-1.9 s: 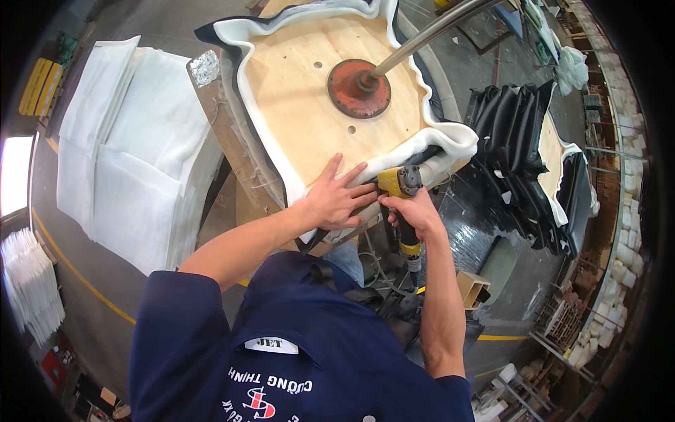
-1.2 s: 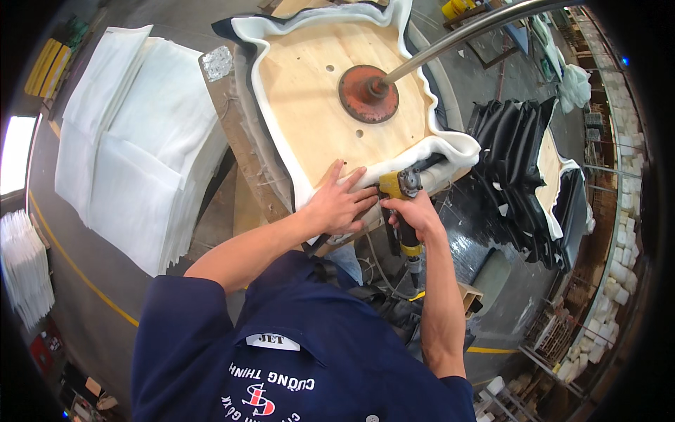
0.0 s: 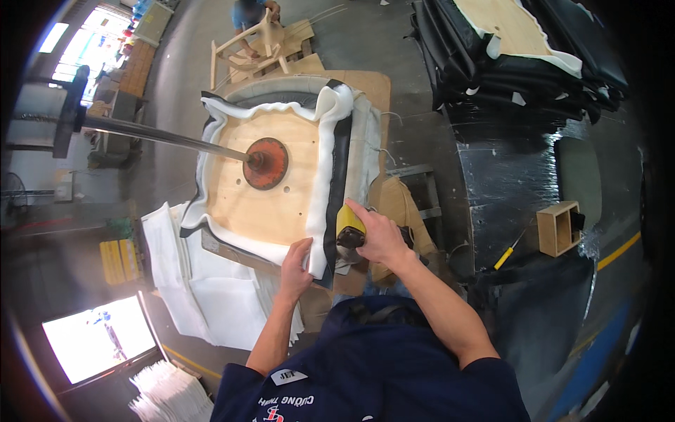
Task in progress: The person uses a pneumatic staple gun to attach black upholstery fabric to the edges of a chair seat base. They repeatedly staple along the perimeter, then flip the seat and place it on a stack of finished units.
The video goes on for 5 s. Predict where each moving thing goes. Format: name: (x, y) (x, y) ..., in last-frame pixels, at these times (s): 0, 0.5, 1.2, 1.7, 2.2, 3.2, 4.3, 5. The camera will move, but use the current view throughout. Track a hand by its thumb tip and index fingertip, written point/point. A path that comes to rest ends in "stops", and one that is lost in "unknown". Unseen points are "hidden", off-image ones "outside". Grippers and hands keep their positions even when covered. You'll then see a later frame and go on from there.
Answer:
yellow pneumatic staple gun: (350, 228) (371, 170) (413, 239) (384, 229) (366, 203) (358, 186) (345, 245) (336, 256)
wooden turntable with grey padded rim: (295, 185) (289, 178) (291, 184) (285, 179) (283, 180) (282, 190) (294, 185) (286, 191)
left hand: (309, 259)/(309, 241) (298, 264)/(286, 238) (338, 222)/(333, 213) (342, 206)/(328, 204) (341, 200)/(327, 200) (341, 191)/(326, 187) (289, 254)/(282, 250) (299, 247)/(286, 246)
right hand: (360, 243)/(351, 200) (374, 184)/(371, 149) (397, 252)/(413, 219) (371, 243)/(376, 205) (353, 219)/(356, 205) (348, 201)/(349, 194) (334, 252)/(337, 221) (324, 261)/(338, 232)

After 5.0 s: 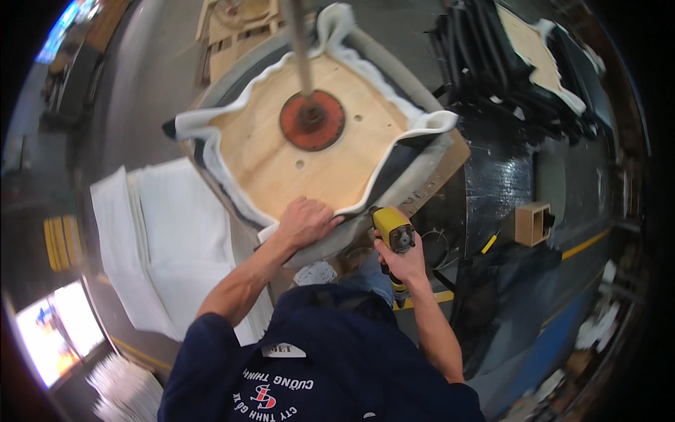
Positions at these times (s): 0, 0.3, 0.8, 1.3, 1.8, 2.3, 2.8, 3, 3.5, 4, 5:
yellow pneumatic staple gun: (393, 233) (396, 232) (369, 241) (362, 227) (360, 221) (440, 191) (433, 186) (430, 170) (421, 157) (414, 157) (425, 177)
wooden turntable with grey padded rim: (322, 156) (318, 158) (319, 154) (321, 153) (320, 152) (324, 147) stops
left hand: (340, 222)/(323, 221) (335, 223)/(314, 221) (333, 220)/(318, 218) (337, 215)/(324, 212) (338, 212)/(327, 212) (340, 200)/(325, 189) (389, 173)/(370, 173) (386, 170)/(373, 175) (385, 167)/(373, 172) (386, 167)/(373, 172) (385, 180)/(370, 173)
right hand: (381, 238)/(394, 207) (379, 238)/(392, 206) (354, 251)/(364, 214) (348, 241)/(355, 204) (345, 235)/(352, 201) (421, 199)/(421, 192) (420, 194)/(417, 183) (416, 181)/(412, 170) (408, 169)/(408, 162) (403, 172)/(403, 162) (410, 185)/(408, 171)

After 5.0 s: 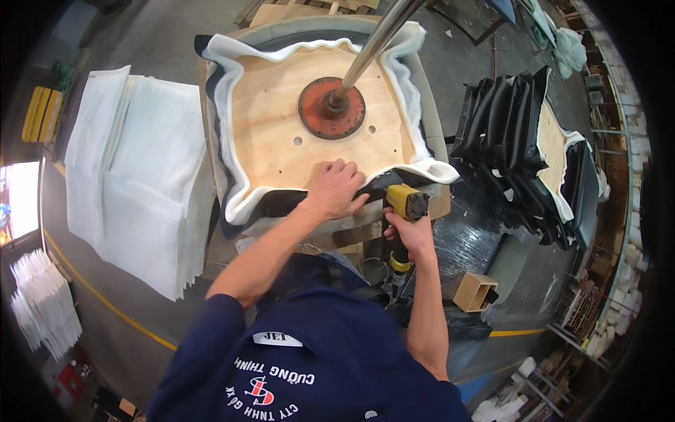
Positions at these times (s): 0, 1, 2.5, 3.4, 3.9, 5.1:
yellow pneumatic staple gun: (405, 211) (394, 201) (398, 204) (390, 196) (411, 249) (442, 260)
plywood chair seat with white padding and black fabric: (322, 121) (321, 121) (319, 121) (319, 122) (325, 121) (329, 110)
left hand: (367, 197)/(357, 184) (365, 190)/(350, 189) (363, 193)/(346, 192) (364, 190)/(349, 192) (364, 189)/(347, 191) (326, 169)/(309, 176)
right hand: (389, 212)/(392, 198) (380, 212)/(390, 182) (382, 213)/(392, 181) (378, 211)/(386, 182) (390, 252)/(416, 227) (427, 268)/(440, 275)

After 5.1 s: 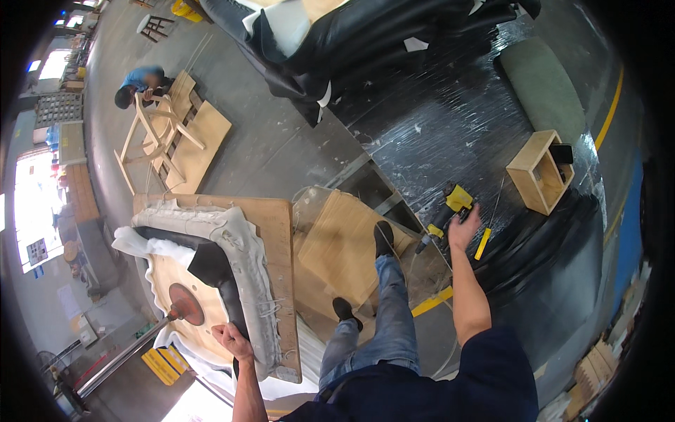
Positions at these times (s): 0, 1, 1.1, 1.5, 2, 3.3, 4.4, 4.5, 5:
yellow-handled screwdriver: (486, 234) (428, 287) (386, 322) (311, 369) (295, 385) (306, 373) (299, 386) (292, 388) (294, 387)
left hand: (229, 324)/(234, 330) (239, 328)/(238, 333) (242, 327)/(240, 332) (241, 332)/(241, 334) stops
right hand: (457, 217)/(479, 205) (415, 306)/(427, 293) (385, 338)/(394, 320) (328, 378)/(322, 363) (316, 388)/(301, 378) (326, 376)/(313, 366) (317, 389)/(307, 379) (311, 392)/(300, 380) (311, 390)/(300, 380)

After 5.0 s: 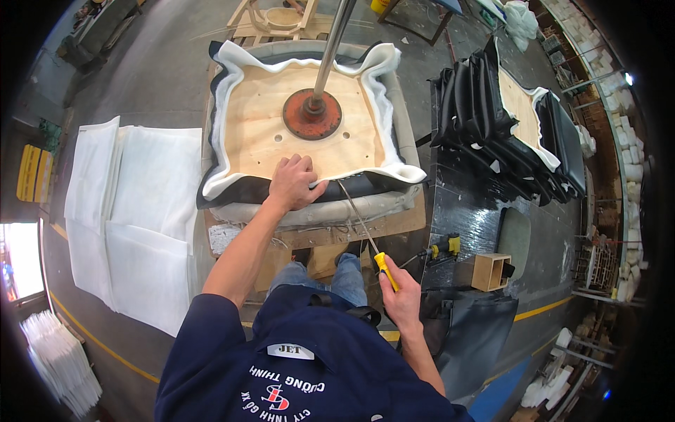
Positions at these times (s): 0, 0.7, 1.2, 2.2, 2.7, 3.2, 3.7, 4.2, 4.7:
yellow-handled screwdriver: (381, 260) (376, 262) (372, 257) (394, 276) (440, 329) (445, 283) (445, 276) stops
left hand: (324, 184)/(307, 187) (322, 190)/(330, 182) (318, 191)/(329, 184) (348, 192)/(353, 184) (406, 245)/(412, 243) (387, 211)/(397, 208) (355, 225)/(365, 220) (381, 213)/(390, 206) (334, 207)/(329, 181)
right hand: (382, 276)/(387, 257) (386, 268)/(374, 257) (376, 268)/(374, 251) (404, 282)/(391, 266) (442, 334)/(437, 319) (435, 280)/(442, 281) (435, 280)/(449, 281) (432, 245)/(450, 256) (437, 258)/(439, 257)

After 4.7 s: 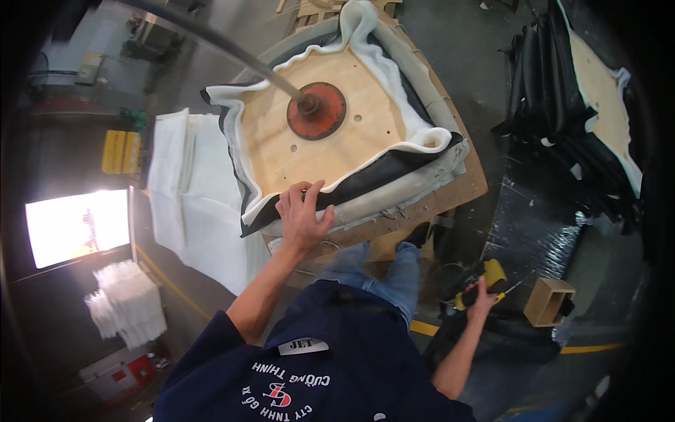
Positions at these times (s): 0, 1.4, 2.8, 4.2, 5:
yellow pneumatic staple gun: (487, 283) (390, 177) (404, 204) (376, 183) (390, 188)
left hand: (332, 211)/(326, 185) (372, 182)/(360, 181) (375, 192)/(357, 181) (374, 172)/(367, 179) (374, 182)/(360, 184)
right hand: (479, 279)/(484, 277) (397, 188)/(398, 181) (402, 211)/(406, 193) (381, 196)/(381, 189) (390, 199)/(390, 185)

